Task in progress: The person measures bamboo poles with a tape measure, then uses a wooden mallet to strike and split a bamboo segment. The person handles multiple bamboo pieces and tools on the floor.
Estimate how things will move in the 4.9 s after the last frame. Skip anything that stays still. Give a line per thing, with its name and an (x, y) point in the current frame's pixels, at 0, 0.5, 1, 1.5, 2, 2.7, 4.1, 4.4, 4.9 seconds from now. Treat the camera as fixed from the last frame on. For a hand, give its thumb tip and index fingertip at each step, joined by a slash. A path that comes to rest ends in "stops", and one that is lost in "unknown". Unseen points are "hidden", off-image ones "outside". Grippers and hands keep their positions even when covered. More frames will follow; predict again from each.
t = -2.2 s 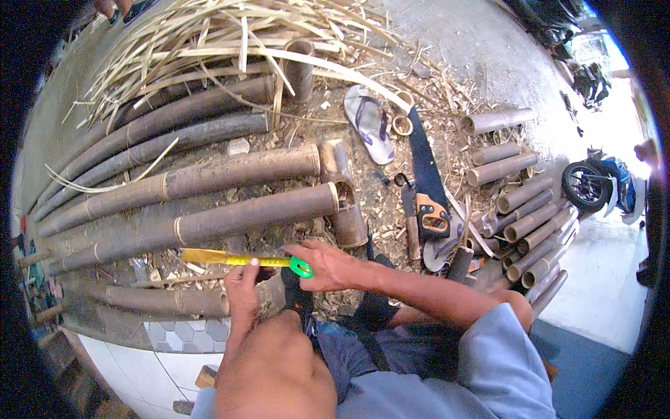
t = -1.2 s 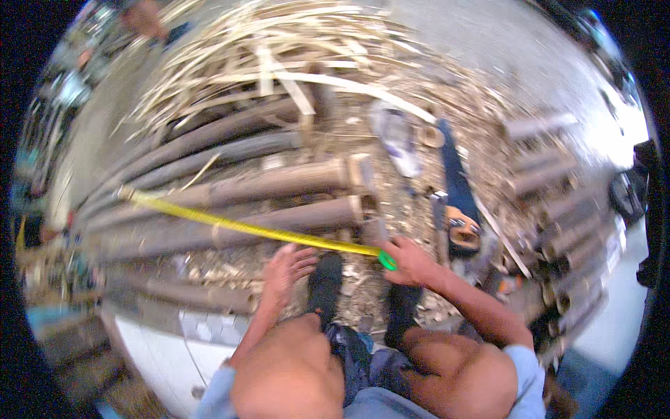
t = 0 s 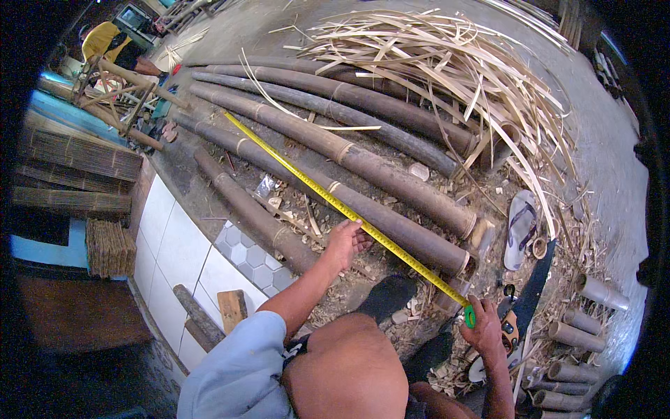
green tape measure with yellow blade: (470, 315) (507, 327) (486, 311) (492, 320) (482, 327) (465, 325) (436, 392) (382, 408) (375, 405)
left hand: (362, 220)/(365, 222) (273, 154)/(280, 157) (355, 214)/(363, 227) (390, 245)/(395, 251) (338, 223)/(348, 230) (352, 243)/(359, 249) (377, 259)/(379, 249) (366, 250)/(368, 243) (355, 253)/(355, 246)
right hand: (463, 327)/(473, 297) (505, 334)/(508, 309) (482, 324)/(490, 293) (484, 332)/(493, 303) (477, 340)/(486, 308) (459, 338)/(470, 308) (424, 383)/(447, 378) (372, 400)/(401, 405) (426, 375)/(430, 378)

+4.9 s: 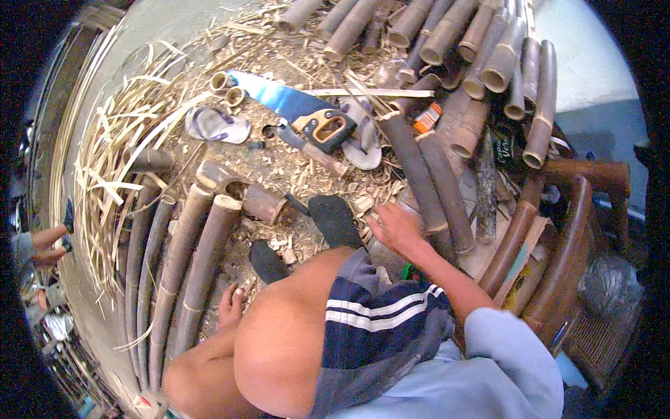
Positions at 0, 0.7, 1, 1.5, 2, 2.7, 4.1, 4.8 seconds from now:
slim black chisel: (297, 204) (356, 178) (507, 228) (478, 251) hidden hidden hidden hidden
dark curved metal gouge: (271, 132) (271, 132) (271, 132) (271, 132) (271, 132) (271, 132) (269, 154) (279, 219)
left hand: (238, 291)/(238, 286) (238, 281)/(237, 274) (241, 276)/(239, 269) (243, 280)/(242, 274) (260, 302)/(258, 295) (259, 245)/(248, 244) (262, 260)/(249, 256) (293, 247)/(285, 238)
right hand: (367, 222)/(377, 213) (354, 188)/(361, 181) (504, 222)/(502, 223) (480, 246)/(479, 245) (473, 244)/(486, 241) (297, 198)/(294, 185) (275, 152)/(272, 144) (289, 217)/(289, 222)

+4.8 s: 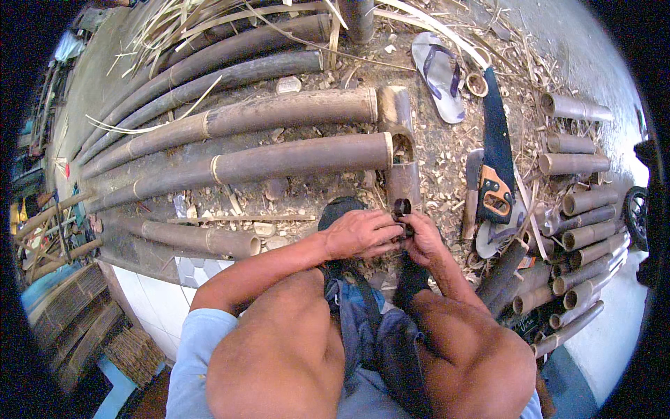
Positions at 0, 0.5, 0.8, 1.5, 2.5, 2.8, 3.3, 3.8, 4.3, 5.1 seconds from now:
long purplish-brown bamboo pole: (215, 170) (215, 170) (215, 170) (215, 170) (197, 177) (200, 179) (190, 215) (199, 185) (216, 160) (213, 163)
dark curved metal gouge: (403, 211) (491, 302) (459, 357) hidden hidden hidden hidden hidden hidden hidden
left hand: (388, 244)/(393, 231) (304, 220)/(304, 199) (288, 205)/(289, 187) (305, 231)/(299, 209) (266, 162)/(267, 173) (252, 170)/(271, 169) (199, 223)/(228, 197) (232, 174)/(247, 168) (247, 150)/(265, 142) (249, 159)/(275, 143)
right hand: (403, 213)/(395, 214) (488, 303)/(485, 302) (472, 353)/(470, 352) (454, 332)/(455, 334) (358, 171)/(339, 133) (361, 181)/(348, 134) (389, 232)/(387, 215) (397, 208)/(403, 163) (404, 171)/(405, 125) (402, 170)/(405, 130)

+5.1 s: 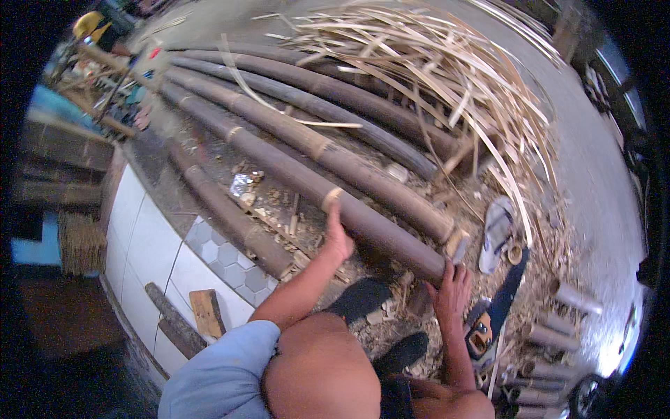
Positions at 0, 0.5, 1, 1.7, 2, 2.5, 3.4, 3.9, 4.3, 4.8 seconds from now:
long purplish-brown bamboo pole: (304, 180) (295, 175) (295, 173) (294, 171) (297, 176) (318, 202) (318, 203) (302, 191) (308, 194) (296, 185)
left hand: (332, 201)/(352, 201) (360, 200)/(353, 208) (363, 200)/(355, 209) (326, 186)/(332, 190) (315, 180)/(326, 183) (331, 216)/(307, 211) (372, 269)/(384, 232) (381, 271)/(391, 238) (393, 274)/(406, 236) (394, 271)/(409, 236)
right hand: (430, 285)/(452, 259) (430, 286)/(452, 260) (427, 286)/(449, 258) (427, 287)/(450, 264) (453, 274)/(459, 267) (471, 273)/(468, 281) (478, 296)/(473, 294) (407, 320)/(435, 314) (428, 309)/(443, 306) (451, 306)/(471, 276)

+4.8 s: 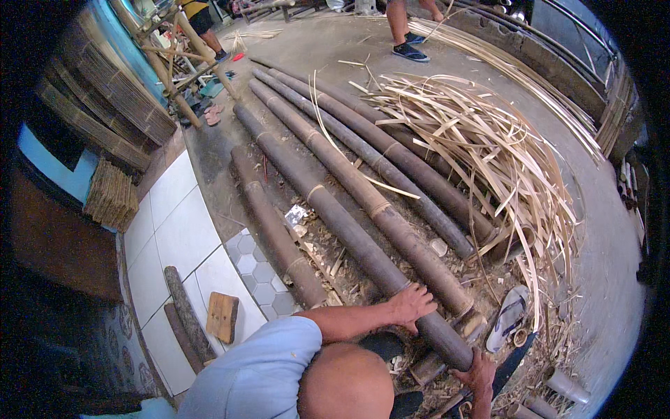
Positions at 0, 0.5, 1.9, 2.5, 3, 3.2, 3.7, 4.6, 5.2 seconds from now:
long purplish-brown bamboo pole: (351, 234) (363, 243) (351, 232) (352, 232) (391, 268) (390, 272) (403, 283) (421, 292) (380, 261)
long reddish-brown bamboo pole: (389, 147) (389, 147) (381, 153) (395, 168) stops
left hand: (411, 332)/(433, 304) (427, 332)/(424, 305) (432, 314)/(428, 300) (434, 308)/(425, 299) (402, 327)/(429, 302) (400, 324)/(425, 299) (407, 325)/(440, 305) (394, 284)/(425, 270) (384, 281)/(416, 265)
right hand: (451, 374)/(476, 351) (447, 374)/(471, 353) (454, 244)/(472, 220) (466, 290)/(477, 273) (417, 394)/(437, 393) (429, 390)/(450, 389) (436, 405)/(452, 407) outside outside

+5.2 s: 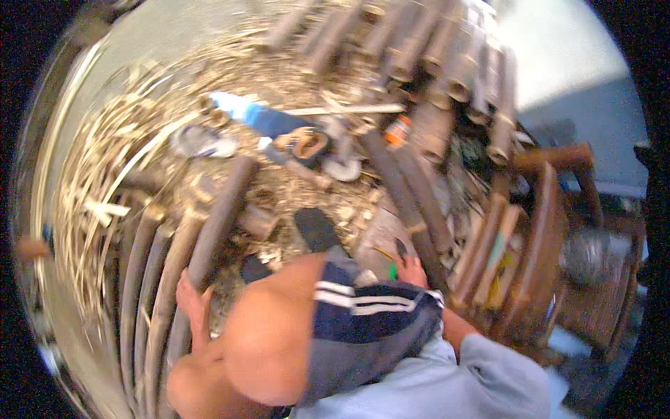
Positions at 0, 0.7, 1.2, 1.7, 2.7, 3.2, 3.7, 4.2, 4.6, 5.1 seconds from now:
green tape measure with yellow blade: (396, 271) (256, 222) (261, 259) (242, 242) (226, 262) (224, 257) (224, 256) (224, 256) (251, 269) (241, 297)
wooden-handled knife: (296, 168) (296, 168) (296, 168) (296, 168) (296, 168) (300, 163) (267, 226) (262, 230) (271, 234) (257, 167)
left hand: (209, 289)/(184, 267) (269, 246)/(239, 214) (271, 262)/(257, 242) (243, 248)/(232, 225) (227, 265)/(217, 244) (231, 263)/(219, 242) (232, 261)/(220, 239) (230, 262)/(217, 241) (258, 278)/(247, 257) (254, 301)/(230, 287)
right hand: (399, 272)/(397, 257) (258, 220)/(254, 205) (262, 209)/(263, 203) (264, 155)/(267, 155) (292, 162)/(291, 146) (305, 176)/(296, 157) (258, 222)/(265, 218) (251, 228)/(259, 222) (256, 232)/(265, 226) (244, 154)/(260, 161)

